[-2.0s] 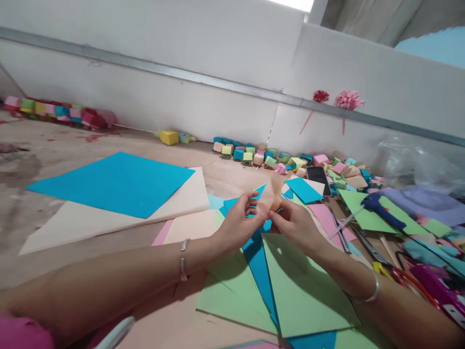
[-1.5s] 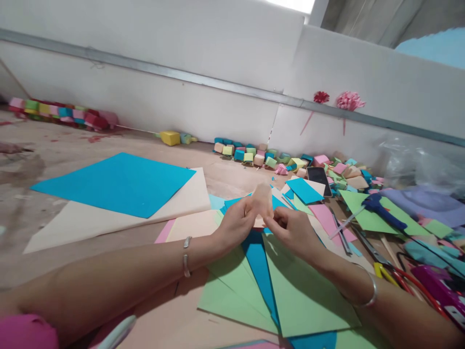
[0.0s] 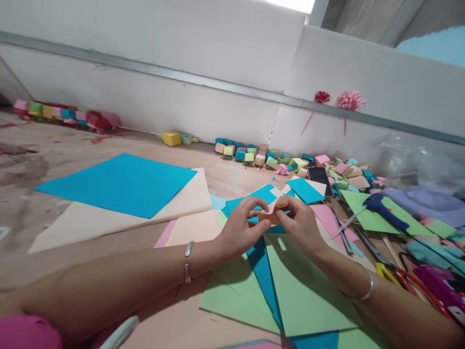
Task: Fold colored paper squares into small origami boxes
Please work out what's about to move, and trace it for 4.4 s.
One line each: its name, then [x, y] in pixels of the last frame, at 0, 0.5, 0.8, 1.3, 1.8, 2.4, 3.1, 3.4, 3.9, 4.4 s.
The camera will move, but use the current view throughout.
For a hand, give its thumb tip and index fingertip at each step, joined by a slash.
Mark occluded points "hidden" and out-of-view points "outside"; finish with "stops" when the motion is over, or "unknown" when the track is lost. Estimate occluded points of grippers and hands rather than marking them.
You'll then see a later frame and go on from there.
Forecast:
small peach origami box: [272, 213] [270, 214] [270, 219] [275, 223] [275, 222] [274, 221] [277, 225] [277, 228] [269, 218] [271, 219]
left hand: [275, 222]/[270, 212] [272, 214]/[269, 213] [269, 206]/[271, 210] [274, 214]/[270, 215] [273, 213]/[268, 215] [270, 208]/[266, 214] [273, 215]/[269, 217] [278, 220]/[276, 218] [273, 212]/[276, 210] [272, 212]/[277, 209]
right hand: [278, 211]/[273, 210] [269, 215]/[269, 215] [276, 212]/[271, 213] [276, 214]/[271, 214] [280, 213]/[277, 214] [280, 212]/[274, 214] [285, 216]/[277, 210] [283, 220]/[281, 224] [274, 217]/[274, 219] [279, 213]/[279, 221]

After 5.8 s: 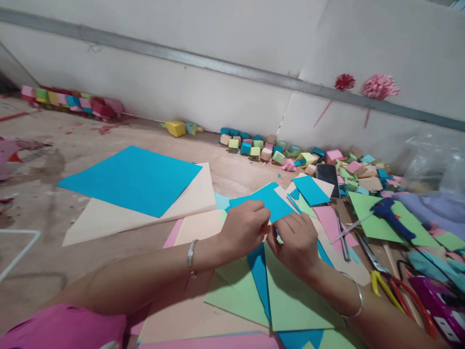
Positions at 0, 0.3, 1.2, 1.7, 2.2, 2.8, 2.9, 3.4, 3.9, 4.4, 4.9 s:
small peach origami box: [268, 229] [268, 229] [268, 228] [266, 225] [269, 223] [268, 239] [268, 238] stops
left hand: [263, 223]/[261, 229] [268, 223]/[268, 225] [268, 223]/[268, 220] [266, 223]/[261, 227] [269, 201]/[278, 212] [272, 210]/[283, 248] [271, 210]/[282, 248] [270, 207]/[276, 243] [272, 210]/[278, 244] [276, 216]/[269, 248] [275, 218]/[271, 244]
right hand: [273, 225]/[278, 240] [273, 224]/[279, 238] [276, 223]/[278, 232] [274, 225]/[271, 226] [279, 219]/[273, 220] [273, 229]/[275, 242] [273, 228]/[273, 239] [272, 229]/[269, 233] [276, 228]/[275, 235] [279, 228]/[277, 236] [274, 229]/[273, 234]

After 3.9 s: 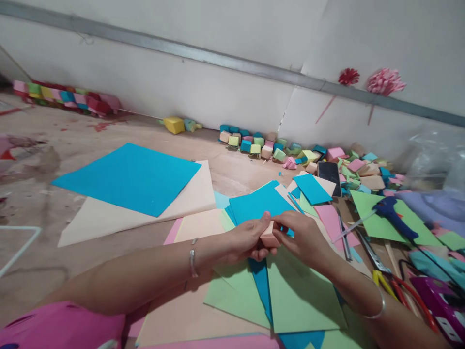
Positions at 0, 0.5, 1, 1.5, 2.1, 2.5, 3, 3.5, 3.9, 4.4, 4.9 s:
small peach origami box: [270, 236] [272, 237] [269, 236] [255, 223] [246, 164] [241, 172] [239, 171] [241, 171] [244, 176] [244, 177] [239, 184]
left hand: [273, 209]/[279, 245] [277, 216]/[270, 249] [277, 218]/[273, 244] [259, 200]/[276, 217] outside/[263, 348] [274, 346]/[268, 342] [278, 302]/[269, 305] unknown
right hand: [277, 228]/[276, 235] [280, 228]/[278, 236] [275, 229]/[274, 234] [275, 229]/[270, 226] [250, 167]/[252, 170] [248, 172]/[249, 173] [282, 204]/[277, 204] [249, 181]/[246, 158] [251, 185]/[247, 165] [247, 182]/[242, 181] [239, 181]/[243, 188]

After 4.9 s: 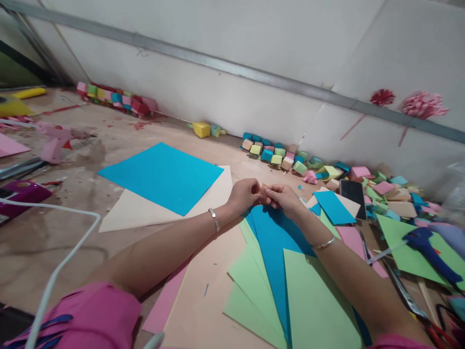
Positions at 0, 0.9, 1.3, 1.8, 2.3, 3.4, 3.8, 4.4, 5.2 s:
left hand: [260, 196]/[258, 195] [260, 189]/[259, 191] [251, 186]/[258, 180] [255, 190]/[260, 191] [259, 196]/[265, 181] [261, 195]/[264, 193] [262, 195]/[264, 193] [262, 204]/[258, 175] [261, 204]/[256, 190]
right hand: [263, 189]/[264, 197] [265, 190]/[262, 192] [272, 189]/[266, 181] [267, 192]/[260, 193] [265, 195]/[263, 192] [261, 195]/[260, 198] [260, 195]/[260, 198] [265, 195]/[261, 187] [263, 199]/[257, 188]

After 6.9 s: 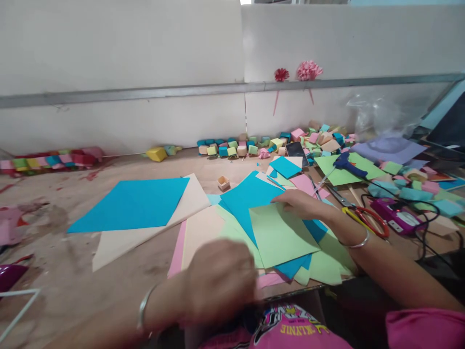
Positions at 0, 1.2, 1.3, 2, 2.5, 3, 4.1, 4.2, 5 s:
light green paper square: [281, 234] [256, 192] [254, 194] [254, 197] [254, 206] [250, 205] [253, 204] stops
right hand: [287, 208]/[271, 204] [279, 190]/[282, 196] [278, 190]/[282, 197] [277, 196]/[281, 197] [277, 206]/[276, 211] [278, 205]/[278, 207] [273, 211]/[273, 215] [273, 211]/[273, 215] [272, 210]/[268, 200]

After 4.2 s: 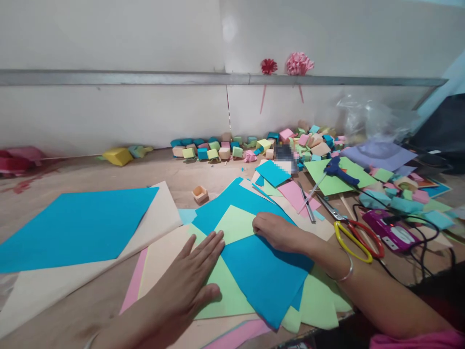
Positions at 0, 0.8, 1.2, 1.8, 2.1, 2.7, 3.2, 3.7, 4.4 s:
light green paper square: [234, 225] [238, 225] [238, 230] [233, 253] [232, 236] [232, 234] [238, 225] [240, 213] [242, 215]
left hand: [220, 292]/[229, 246] [222, 243]/[227, 224] [226, 253]/[237, 237] [222, 233]/[218, 213] [218, 240]/[219, 215] [211, 244]/[229, 223] [223, 236]/[230, 227] [221, 232]/[215, 240] [217, 226]/[213, 222]
right hand: [259, 231]/[258, 236] [257, 231]/[252, 219] [263, 224]/[251, 222] [260, 242]/[257, 250] unknown

